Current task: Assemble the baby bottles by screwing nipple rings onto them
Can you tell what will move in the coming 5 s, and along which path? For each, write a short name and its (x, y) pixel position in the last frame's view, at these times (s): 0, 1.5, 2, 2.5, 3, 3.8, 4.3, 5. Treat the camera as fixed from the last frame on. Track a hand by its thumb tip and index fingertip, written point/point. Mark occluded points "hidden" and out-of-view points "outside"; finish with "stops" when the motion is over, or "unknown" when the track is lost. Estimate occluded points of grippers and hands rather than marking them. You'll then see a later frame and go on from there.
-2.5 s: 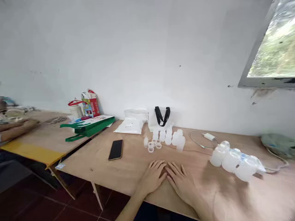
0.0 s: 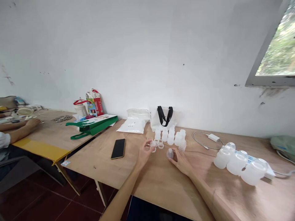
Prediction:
clear dome cap: (171, 153) (170, 153) (171, 153) (170, 153) (171, 153) (180, 156) (188, 163) (190, 167)
clear dome cap: (170, 152) (170, 151) (171, 151) (170, 151) (171, 151) (180, 153) (187, 155) (187, 155)
white screw ring: (153, 149) (153, 149) (153, 149) (159, 148) (164, 148) (167, 165) (165, 168) (165, 166)
clear silicone nipple: (153, 145) (156, 167) stops
clear silicone nipple: (152, 146) (155, 161) stops
left hand: (155, 146)/(152, 142) (157, 164)/(158, 165) (152, 153)/(154, 157) (156, 150)/(160, 147) (162, 154)/(163, 151) (162, 170)/(163, 168) (171, 166)/(165, 163) (176, 138)/(176, 133)
right hand: (170, 158)/(169, 151) (174, 152)/(171, 148) (173, 152)/(171, 150) (173, 152)/(170, 150) (173, 152)/(171, 149) (180, 157)/(179, 151) (188, 165)/(185, 159) (188, 158)/(186, 151)

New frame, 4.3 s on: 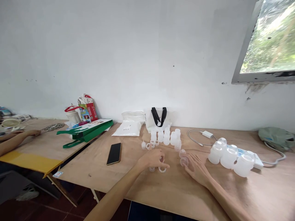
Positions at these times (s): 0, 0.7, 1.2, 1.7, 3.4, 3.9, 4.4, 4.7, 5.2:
frosted baby bottle: (173, 139) hidden hidden (172, 152) (177, 163) stops
left hand: (168, 166)/(161, 164) (171, 138)/(172, 133) (174, 140)/(171, 139) (170, 153)/(167, 150) (181, 162)/(178, 153) (147, 154)/(150, 160) (152, 161)/(152, 168) (152, 158)/(151, 166) (159, 165)/(155, 170)
right hand: (185, 164)/(182, 158) (184, 157)/(182, 150) (185, 155)/(182, 152) (183, 156)/(180, 154) (182, 165)/(181, 154) (184, 171)/(183, 176) (176, 182)/(180, 191) (172, 181)/(173, 186) (171, 176)/(167, 173)

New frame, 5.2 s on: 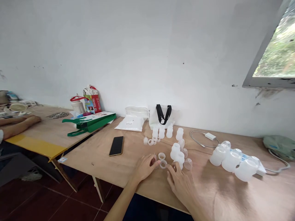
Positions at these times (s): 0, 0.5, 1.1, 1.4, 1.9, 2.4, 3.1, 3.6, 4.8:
white screw ring: (163, 164) (165, 169) (164, 168) (166, 165) (166, 166) (164, 167) (169, 167) (171, 172) (168, 171)
clear silicone nipple: (153, 163) (155, 163) (161, 160) (163, 162) (163, 166) (164, 167) (169, 167) (169, 170) (168, 171)
left hand: (160, 161)/(155, 165) (159, 166)/(158, 165) (163, 161)/(162, 157) (165, 163)/(166, 159) (165, 165)/(165, 162) (166, 166)/(162, 167) (170, 171)/(166, 175) (170, 174)/(165, 178) (166, 171)/(162, 176)

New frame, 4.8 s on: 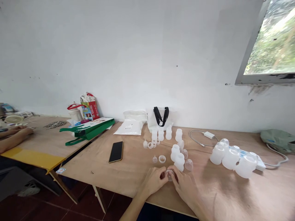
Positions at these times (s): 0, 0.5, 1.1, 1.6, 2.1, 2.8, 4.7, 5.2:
frosted baby bottle: (179, 162) (179, 162) (179, 162) (179, 162) (170, 165) (171, 173) stops
white screw ring: (170, 174) (171, 174) (180, 168) (187, 155) (177, 161) (178, 170) stops
clear silicone nipple: (170, 174) (170, 174) (180, 168) (188, 154) (178, 161) (180, 170) (183, 173) (182, 170)
left hand: (168, 174)/(163, 179) (169, 177)/(166, 180) (170, 168)/(172, 168) (174, 178)/(174, 166) (169, 168)/(166, 157) (178, 178)/(176, 170) (180, 183)/(176, 172) (180, 182)/(175, 171)
right hand: (171, 172)/(168, 175) (173, 173)/(170, 173) (178, 168)/(174, 160) (191, 157)/(188, 150) (177, 162)/(173, 158) (179, 169)/(178, 171) (180, 169)/(182, 174) (181, 172)/(177, 169)

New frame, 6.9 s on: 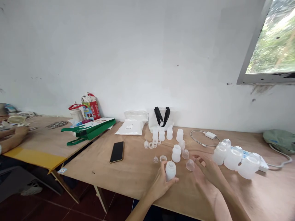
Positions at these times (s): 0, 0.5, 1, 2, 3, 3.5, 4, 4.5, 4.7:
frosted baby bottle: (171, 172) (170, 170) (170, 170) (174, 173) (227, 166) stops
clear dome cap: (190, 165) (190, 164) (186, 158) (182, 165) (233, 157) stops
white screw ring: (171, 166) (170, 163) (175, 163) (179, 168) (231, 160) stops
clear silicone nipple: (171, 164) (170, 159) (177, 160) (182, 165) (233, 157) stops
left hand: (177, 180)/(170, 165) (174, 184)/(171, 167) (174, 177)/(172, 165) (177, 181)/(176, 167) (180, 188)/(178, 174) (178, 188)/(178, 175) (167, 171)/(167, 175) stops
right hand: (194, 158)/(191, 158) (192, 162)/(188, 160) (192, 161)/(187, 152) (185, 167)/(179, 161) (225, 157)/(230, 150) (227, 156)/(233, 147) (178, 169)/(174, 171) (173, 174)/(169, 172) (173, 175)/(168, 173)

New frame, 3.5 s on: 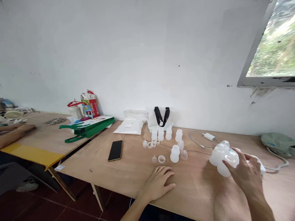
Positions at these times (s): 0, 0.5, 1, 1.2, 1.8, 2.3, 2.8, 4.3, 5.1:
white screw ring: (162, 159) (162, 159) (162, 159) (162, 159) (161, 160) (165, 169) (167, 171) (165, 169) (172, 171)
clear silicone nipple: (154, 160) (154, 160) (154, 160) (154, 160) (154, 160) (157, 162) (160, 165) (164, 168) (171, 171)
left hand: (175, 188)/(176, 175) (165, 171)/(165, 175) (164, 172)/(165, 175) (164, 172)/(165, 175) (162, 169)/(162, 158) (166, 174)/(165, 170) (158, 168)/(162, 158) (166, 171)/(164, 170) (170, 176)/(166, 179)
right hand: (225, 157)/(231, 148) (176, 169)/(172, 171) (171, 174)/(166, 173) (171, 175)/(166, 173) (171, 175)/(166, 172) (172, 174)/(167, 171) (170, 176)/(168, 176) (170, 174)/(169, 176) (172, 173)/(172, 172)

